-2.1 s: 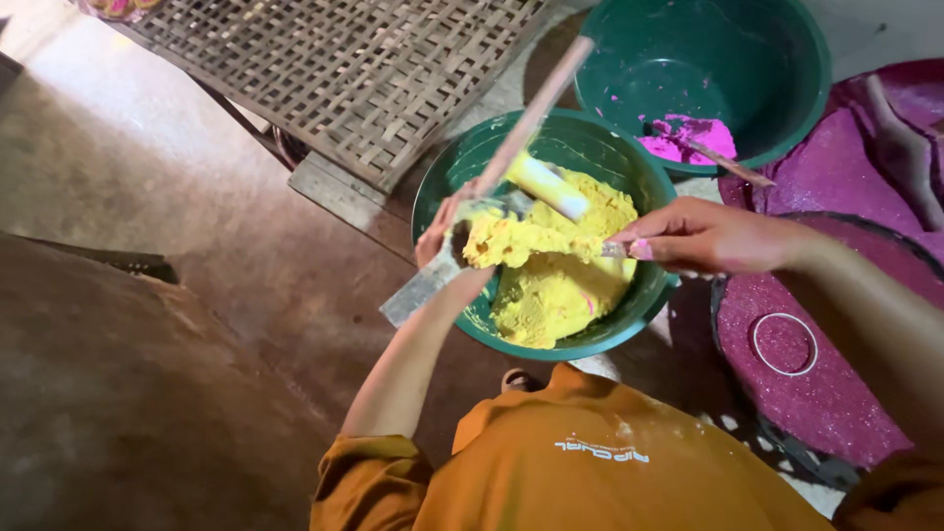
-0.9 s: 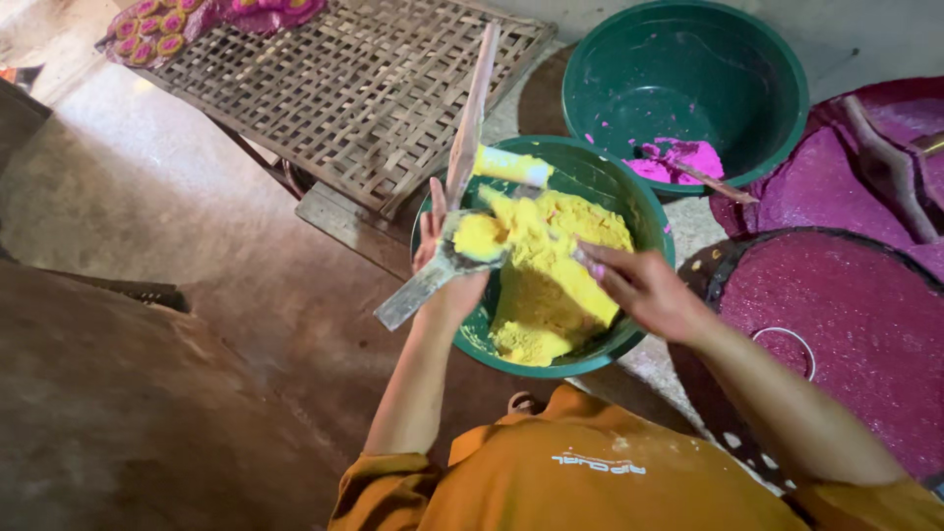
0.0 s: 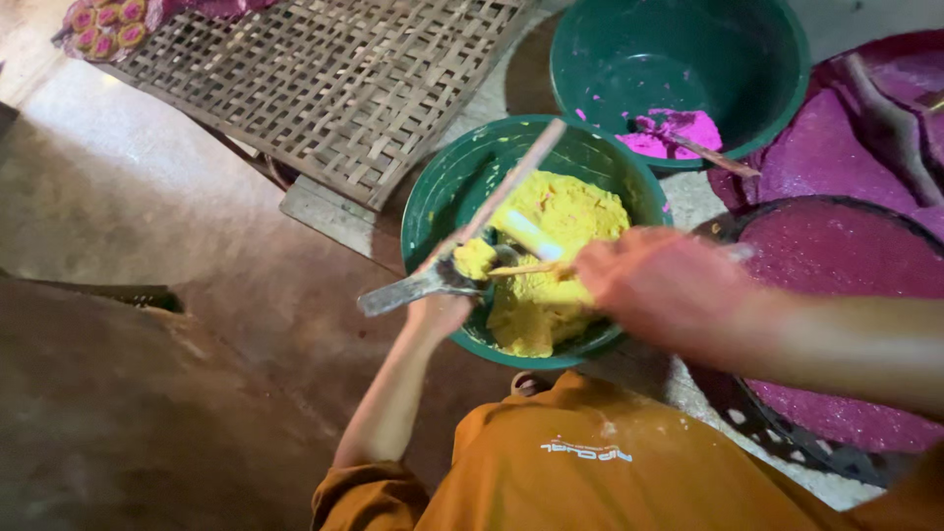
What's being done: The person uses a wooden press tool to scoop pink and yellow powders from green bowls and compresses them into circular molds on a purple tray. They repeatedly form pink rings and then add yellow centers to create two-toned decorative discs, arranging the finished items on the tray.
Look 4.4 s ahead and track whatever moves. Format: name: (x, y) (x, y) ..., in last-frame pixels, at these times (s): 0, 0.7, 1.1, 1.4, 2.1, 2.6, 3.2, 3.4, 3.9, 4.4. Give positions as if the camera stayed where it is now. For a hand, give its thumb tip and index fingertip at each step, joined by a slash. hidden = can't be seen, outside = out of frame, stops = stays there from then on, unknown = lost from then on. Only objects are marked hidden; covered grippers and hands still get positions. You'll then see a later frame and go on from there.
wooden hand press with brass barrel and yellow dough residue: (472, 255) (444, 238) (451, 219) (441, 193) (423, 211) (392, 204) (907, 382) outside outside outside
spatula coated in yellow dough: (531, 267) (492, 217) (520, 203) (497, 257) (533, 121) (510, 244) (600, 304) stops
white ring mold: (784, 331) (784, 331) (784, 331) (784, 331) (784, 331) (784, 331) (784, 331) (784, 331) (784, 331) (808, 351)
left hand: (487, 272)/(489, 242) (466, 235)/(445, 197) (469, 217)/(448, 193) (470, 210)/(427, 164) (425, 260)/(432, 212) (433, 245)/(433, 208) (839, 414)/(832, 377) (943, 442)/(943, 404) (873, 345)/(887, 295) (833, 377)/(837, 376)
right hand: (615, 282)/(595, 271) (584, 255)/(548, 214) (557, 246)/(542, 222) (546, 277)/(531, 260) (605, 137)/(569, 102) (553, 255)/(533, 218) outside outside outside outside

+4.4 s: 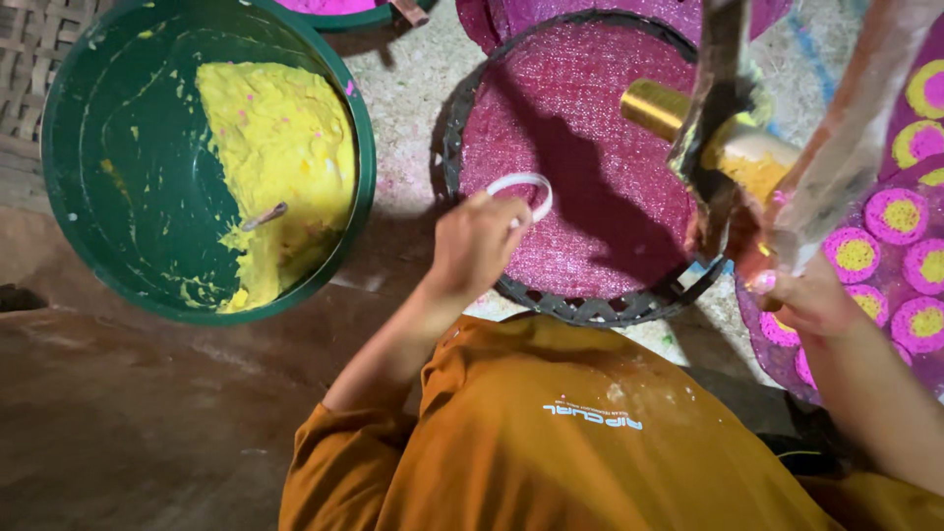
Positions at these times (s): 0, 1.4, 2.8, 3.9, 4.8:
wooden hand press with brass barrel and yellow dough residue: (737, 155) (525, 206) (745, 190) (563, 144) (516, 119)
white ring mold: (519, 198) (492, 228) (517, 234) hidden (507, 167)
left hand: (521, 227)/(520, 227) (389, 140)/(405, 125) (525, 271)/(507, 176) (396, 38)/(443, 51) (362, 31)/(403, 55)
right hand: (756, 286)/(712, 205) (597, 216)/(595, 268) (835, 239)/(728, 261) (635, 149)/(625, 210) (562, 143)/(578, 167)

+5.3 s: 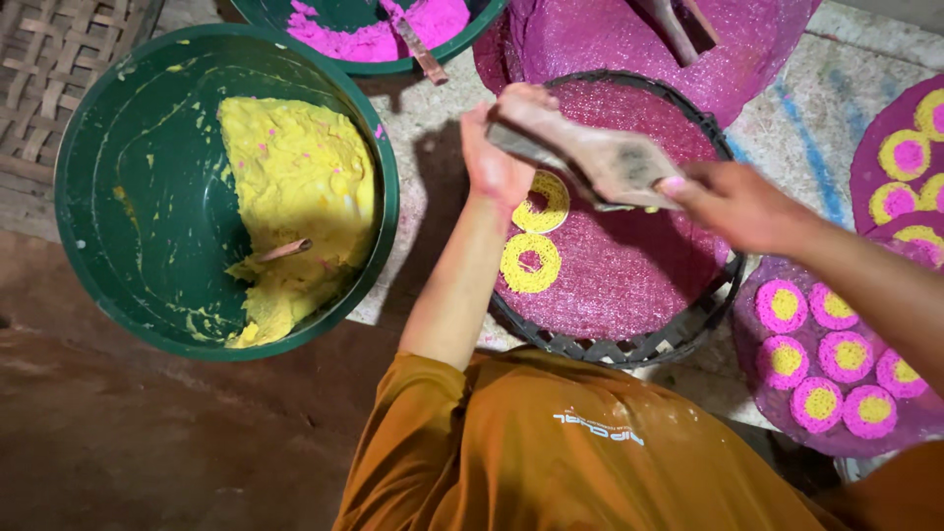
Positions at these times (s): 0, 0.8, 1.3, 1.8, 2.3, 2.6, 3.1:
wooden hand press with brass barrel and yellow dough residue: (612, 165) (800, 184) (593, 425) (424, 463) (97, 291) outside outside
spatula coated in yellow dough: (282, 251) (282, 251) (282, 251) (282, 251) (225, 249) (191, 248) (231, 238)
white ring mold: (538, 202) (575, 133) (533, 109) stops
left hand: (480, 104)/(525, 106) (600, 174)/(581, 73) (544, 395)/(566, 360) (374, 424)/(383, 408) (118, 357)/(157, 312) (34, 275)/outside (34, 256)/outside
right hand: (675, 184)/(677, 195) (841, 267)/(749, 244) (712, 480)/(710, 374) (511, 525)/(530, 467) (47, 122)/outside (204, 264)/(175, 223) (239, 245)/(202, 247)

